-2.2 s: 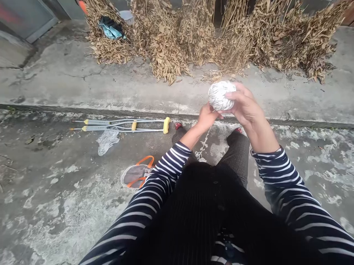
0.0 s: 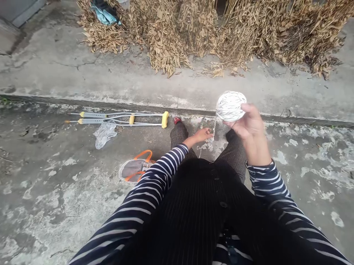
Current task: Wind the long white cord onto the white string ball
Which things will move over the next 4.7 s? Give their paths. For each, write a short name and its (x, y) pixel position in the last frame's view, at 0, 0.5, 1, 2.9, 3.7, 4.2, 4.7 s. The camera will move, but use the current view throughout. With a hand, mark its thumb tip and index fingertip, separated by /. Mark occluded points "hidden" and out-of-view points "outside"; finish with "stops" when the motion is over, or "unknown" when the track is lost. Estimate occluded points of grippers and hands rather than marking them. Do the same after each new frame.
white string ball: (231, 106) (240, 98) (299, 95) (264, 67) (254, 94) (252, 75) (249, 45)
long white cord: (211, 140) (213, 141) (201, 125) (206, 134) (216, 129) (213, 134) (208, 124)
left hand: (214, 135)/(212, 132) (212, 143)/(211, 138) (193, 115)/(194, 117) (207, 135)/(206, 131) (221, 123)/(222, 130) (208, 140)/(210, 144) (204, 134)/(204, 133)
right hand: (237, 105)/(226, 96) (248, 94)/(233, 90) (309, 94)/(315, 74) (271, 60)/(269, 58) (260, 87)/(258, 85) unknown

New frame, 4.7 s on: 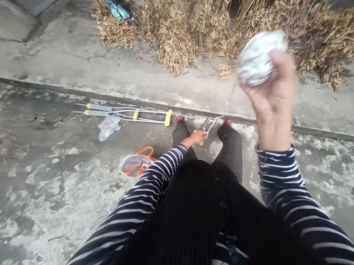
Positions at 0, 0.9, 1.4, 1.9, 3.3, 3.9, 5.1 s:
white string ball: (261, 57) (228, 105) (245, 83) (237, 78) hidden (224, 101) (227, 116)
long white cord: (211, 127) (206, 136) (206, 137) (204, 133) (209, 139) (203, 145) (204, 145)
left hand: (206, 137)/(206, 136) (217, 113)/(216, 117) (209, 132)/(210, 137) (204, 124)/(206, 116) (206, 144)/(206, 146) (217, 105)/(219, 106) (211, 135)/(209, 141)
right hand: (255, 62)/(252, 59) (233, 101)/(228, 99) (256, 75)/(250, 73) (238, 76)/(236, 71) unknown

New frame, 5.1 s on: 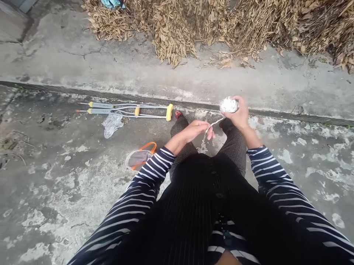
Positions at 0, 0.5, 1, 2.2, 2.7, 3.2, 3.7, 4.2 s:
white string ball: (229, 106) (217, 128) (226, 127) (246, 87) (263, 82) (321, 31) (240, 101) (239, 114)
long white cord: (205, 138) (202, 135) (204, 139) hidden (207, 122) (207, 134) (210, 132) (205, 132)
left hand: (212, 126)/(210, 133) (208, 113)/(210, 118) (212, 120)/(210, 126) unknown
right hand: (223, 113)/(231, 101) (217, 133)/(216, 121) (229, 129)/(223, 119) (262, 77)/(233, 74) (281, 72)/(261, 48) (323, 34)/(303, 6) (246, 99)/(242, 95) (247, 113)/(239, 104)

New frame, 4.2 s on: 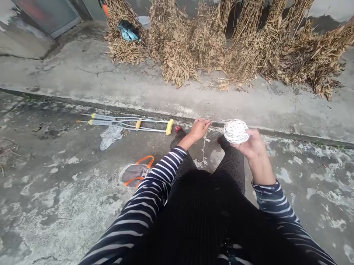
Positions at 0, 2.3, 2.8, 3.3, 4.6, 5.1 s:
white string ball: (236, 132) hidden (228, 111) (231, 133) stops

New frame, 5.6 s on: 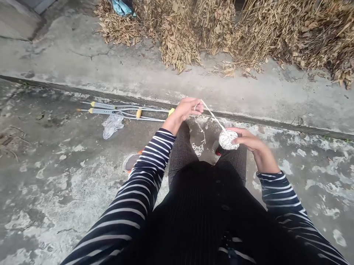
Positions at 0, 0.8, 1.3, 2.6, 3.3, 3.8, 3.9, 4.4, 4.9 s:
white string ball: (229, 140) (232, 136) (227, 133) (228, 139) (228, 112) (217, 120) (217, 118) (227, 110) (224, 113)
long white cord: (202, 133) (201, 149) (203, 138) (200, 147) (203, 146) (201, 147) (202, 147) (204, 146) (201, 148)
left hand: (200, 102)/(200, 106) (219, 139)/(214, 144) (211, 107)/(217, 105) (217, 130)/(215, 132) (216, 128)/(214, 132) (219, 133)/(219, 139) (220, 133)/(219, 138) (212, 135)/(211, 138) (212, 134)/(212, 138)
right hand: (231, 142)/(223, 132) (231, 136)/(229, 128) (227, 140)/(223, 128) (231, 141)/(225, 130) (227, 118)/(234, 104) (221, 127)/(224, 116) (220, 128)/(224, 116) (226, 115)/(235, 109) (222, 118)/(232, 110)

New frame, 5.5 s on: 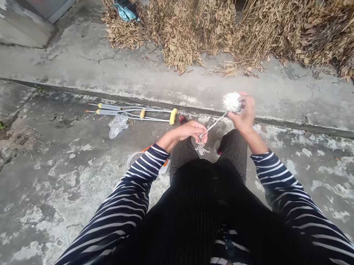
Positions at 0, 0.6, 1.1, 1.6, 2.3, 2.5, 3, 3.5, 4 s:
white string ball: (233, 102) (233, 99) (230, 106) (246, 95) (231, 128) (229, 128) (231, 123) (228, 119) (230, 115)
long white cord: (201, 144) (205, 139) (204, 136) (207, 138) (205, 139) (203, 137) (202, 139) (205, 138) (196, 135)
left hand: (207, 134)/(204, 139) (233, 99)/(235, 86) (222, 92)/(225, 93) (220, 118)/(220, 120) (224, 116)/(224, 118) (220, 110)/(217, 114) (213, 128)/(212, 130) (214, 107)/(212, 117) (187, 102)/(194, 101)
right hand: (230, 111)/(237, 101) (231, 108)/(242, 89) (227, 118)/(236, 87) (248, 101)/(249, 79) (234, 135)/(234, 118) (231, 134)/(232, 119) (230, 131)/(232, 117) (228, 126)/(232, 114) (228, 123)/(233, 112)

